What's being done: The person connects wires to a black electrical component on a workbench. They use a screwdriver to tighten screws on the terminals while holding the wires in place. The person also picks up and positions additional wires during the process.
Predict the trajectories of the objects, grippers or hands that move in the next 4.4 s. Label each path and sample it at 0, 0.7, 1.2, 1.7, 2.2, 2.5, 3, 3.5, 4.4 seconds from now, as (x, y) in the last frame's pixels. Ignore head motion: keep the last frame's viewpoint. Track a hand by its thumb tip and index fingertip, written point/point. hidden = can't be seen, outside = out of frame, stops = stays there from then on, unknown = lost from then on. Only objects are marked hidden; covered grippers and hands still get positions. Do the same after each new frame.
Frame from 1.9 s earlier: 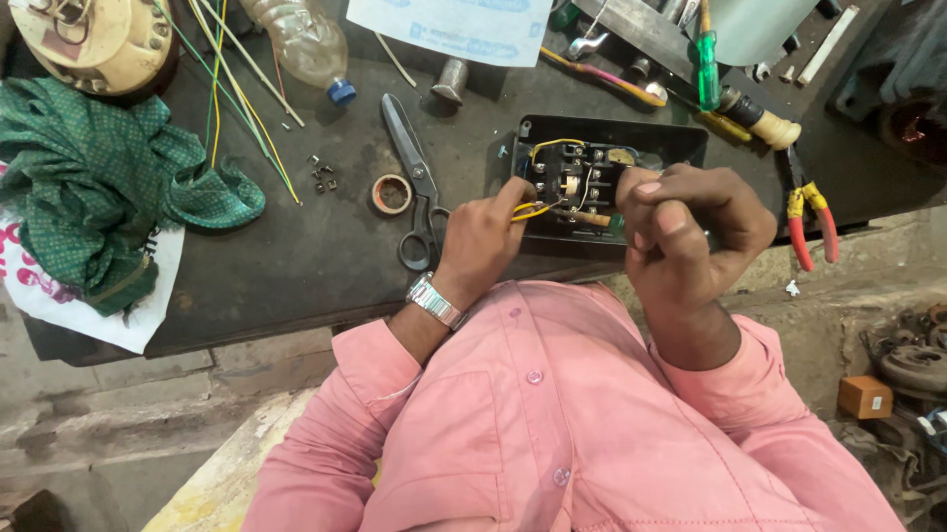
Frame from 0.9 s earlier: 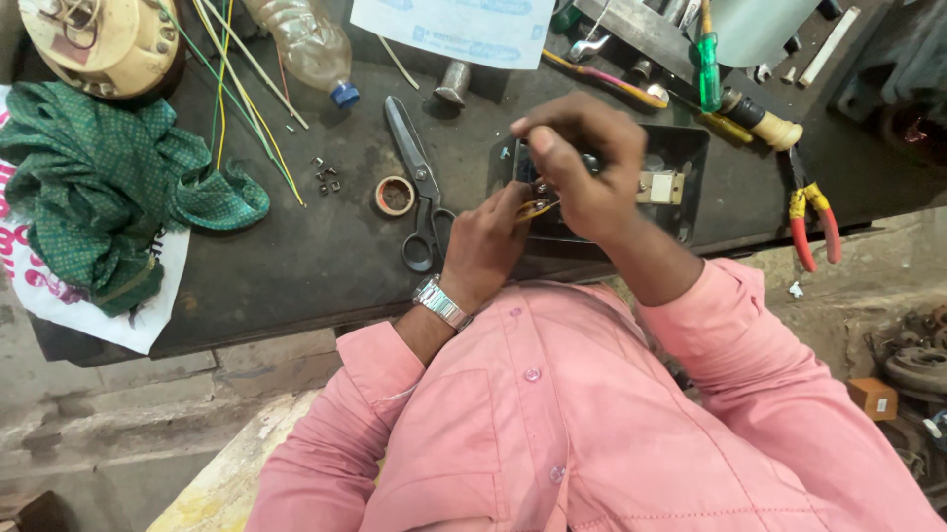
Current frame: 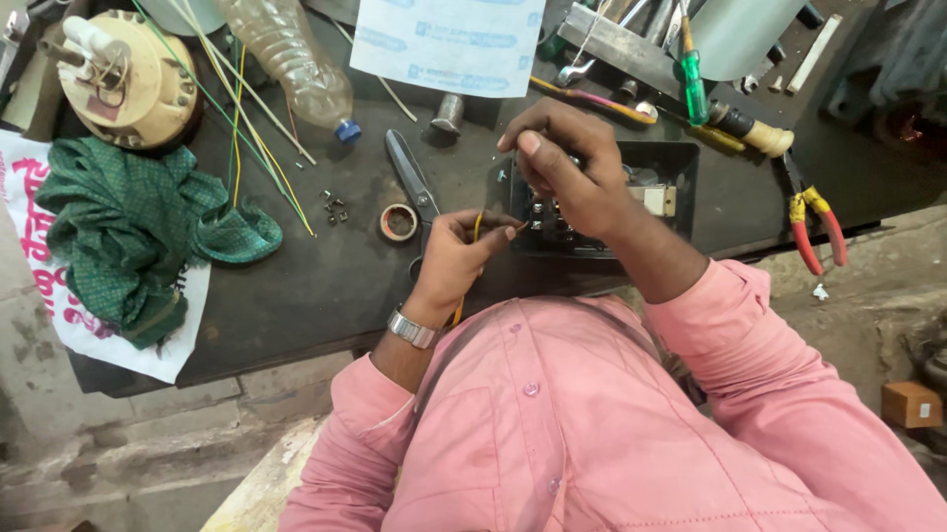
yellow wire: (478, 226) (502, 242) hidden hidden hidden hidden (531, 216) stops
left hand: (511, 232)/(521, 224) (526, 248)/(548, 240) (526, 231)/(520, 224) (536, 226)/(531, 224) (535, 221)/(533, 220) (534, 223)/(530, 219) (539, 222)/(524, 218) (537, 225)/(532, 216) (532, 219)/(527, 215)
right hand: (528, 140)/(510, 150) (556, 164)/(540, 168) (558, 147)/(543, 154) (542, 142)/(527, 152) (537, 139)/(521, 148) (534, 136)/(518, 146) (537, 131)/(521, 138) (537, 126)/(522, 137) (546, 125)/(535, 135)

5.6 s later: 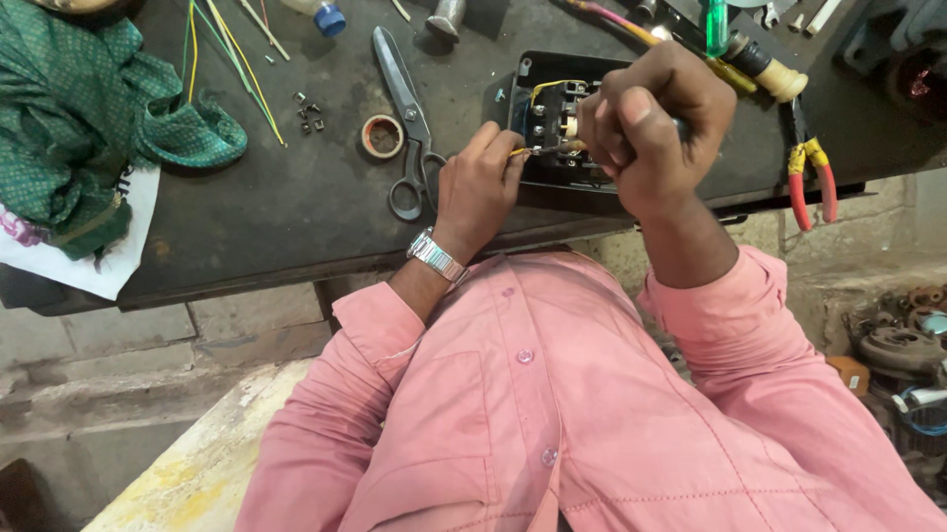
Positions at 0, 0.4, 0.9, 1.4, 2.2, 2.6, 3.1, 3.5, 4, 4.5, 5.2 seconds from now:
green-handled screwdriver: (580, 145) (568, 143) (566, 140) (557, 131) (568, 149) (575, 153) (576, 151) (585, 148) (586, 146) (590, 144) (567, 151)
right hand: (643, 96)/(627, 115) (622, 91)/(601, 110) (627, 75)/(599, 93) (564, 146)/(573, 95) (568, 171)/(563, 134) (583, 171)/(591, 143) (595, 167)/(587, 131) (610, 151)/(605, 125) (604, 159)/(601, 128) (597, 164)/(604, 136) (604, 175)/(588, 162)

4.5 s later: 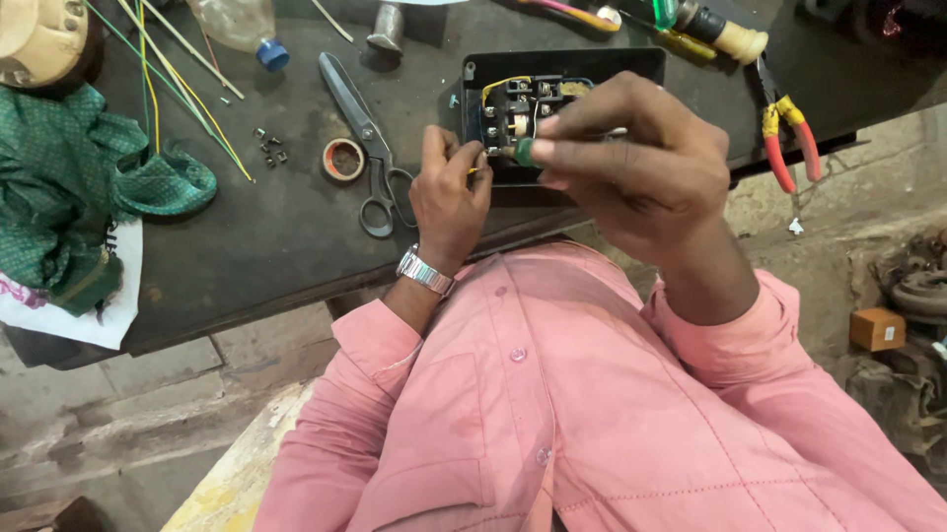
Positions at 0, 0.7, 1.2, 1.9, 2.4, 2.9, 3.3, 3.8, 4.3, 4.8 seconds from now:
green-handled screwdriver: (525, 152) (506, 160) (515, 160) (528, 159) (506, 167) (504, 170) (506, 165) (511, 167) (507, 163) (520, 158)
right hand: (537, 170)/(534, 144) (547, 180)/(524, 170) (545, 185)/(522, 173) (540, 163)/(526, 139) (521, 179)/(495, 148) (530, 166)/(490, 145) (539, 162)/(494, 136) (535, 162)/(495, 139) (536, 154)/(497, 134) (535, 165)/(527, 126)

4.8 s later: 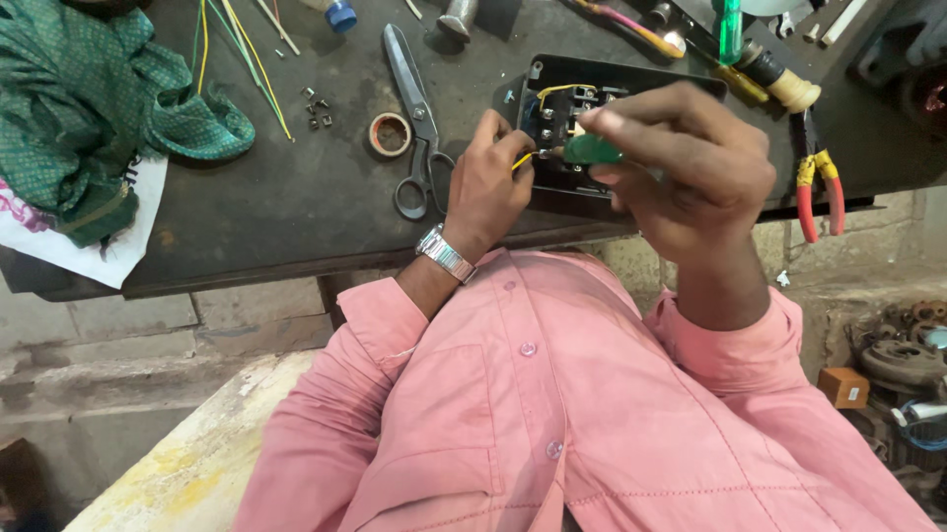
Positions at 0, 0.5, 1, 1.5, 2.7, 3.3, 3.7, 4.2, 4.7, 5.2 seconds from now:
green-handled screwdriver: (583, 149) (593, 144) (598, 145) (592, 149) (581, 150) (579, 153) (587, 156) (593, 144) (631, 144) (632, 138)
yellow wire: (521, 161) (521, 170) (519, 175) (515, 177) (523, 162) (526, 162) (490, 166) (487, 169) (545, 153) (530, 157)
left hand: (530, 165)/(530, 149) (532, 170)/(531, 157) (533, 173)/(532, 162) (538, 171)/(536, 163) (528, 167)/(531, 140) (529, 161)/(526, 128) (508, 163)/(504, 144) (511, 181)/(506, 147) (531, 155)/(526, 152) (529, 158)/(535, 147)
right hand: (595, 158)/(597, 117) (631, 137)/(615, 113) (628, 146)/(618, 117) (614, 158)/(612, 124) (596, 165)/(604, 136) (594, 163)/(600, 136) (584, 182)/(604, 145) (618, 139)/(621, 96) (677, 139)/(687, 73) (667, 132)/(677, 77)

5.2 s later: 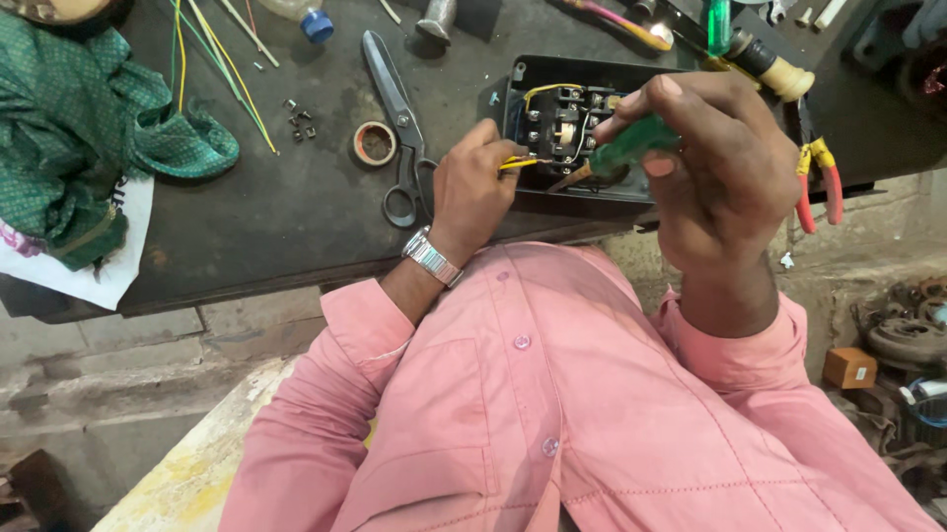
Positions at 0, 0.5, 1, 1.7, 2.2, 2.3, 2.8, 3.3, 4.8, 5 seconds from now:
green-handled screwdriver: (616, 152) (608, 151) (574, 91) (545, 96) (540, 96) stops
yellow wire: (518, 163) (513, 166) (507, 168) (483, 159) (502, 157) (500, 157) (515, 152) (501, 158) stops
right hand: (651, 145)/(660, 90) (649, 140)/(665, 75) (599, 81)/(606, 33) (557, 76)/(545, 49) (553, 71)/(542, 46) (551, 74)/(541, 47) (550, 75)/(540, 47) (549, 76)/(542, 49) (542, 77)/(534, 50) (541, 73)/(534, 47)

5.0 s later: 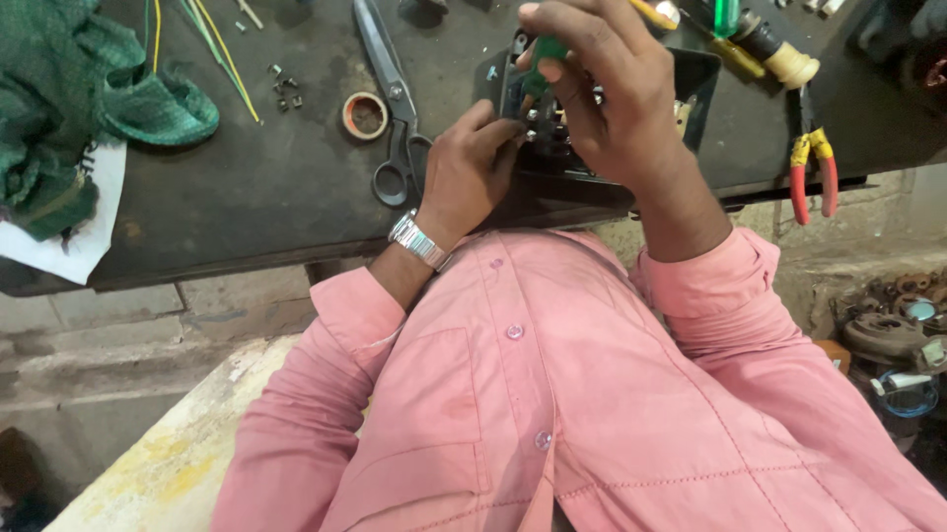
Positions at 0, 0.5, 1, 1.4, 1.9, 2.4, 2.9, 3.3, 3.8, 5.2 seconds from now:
green-handled screwdriver: (537, 75) (541, 73) (584, 74) (594, 108) (594, 116) (585, 126) (561, 151) (563, 150) (549, 155) (558, 147)
right hand: (545, 50)/(538, 21) (550, 48)/(544, 17) (610, 48)/outside (622, 93)/(640, 38) (608, 108)/(643, 49) (598, 121)/(624, 71) (579, 138)/(574, 113) (574, 164)/(571, 130) (590, 147)/(550, 136) (593, 140)/(560, 117)

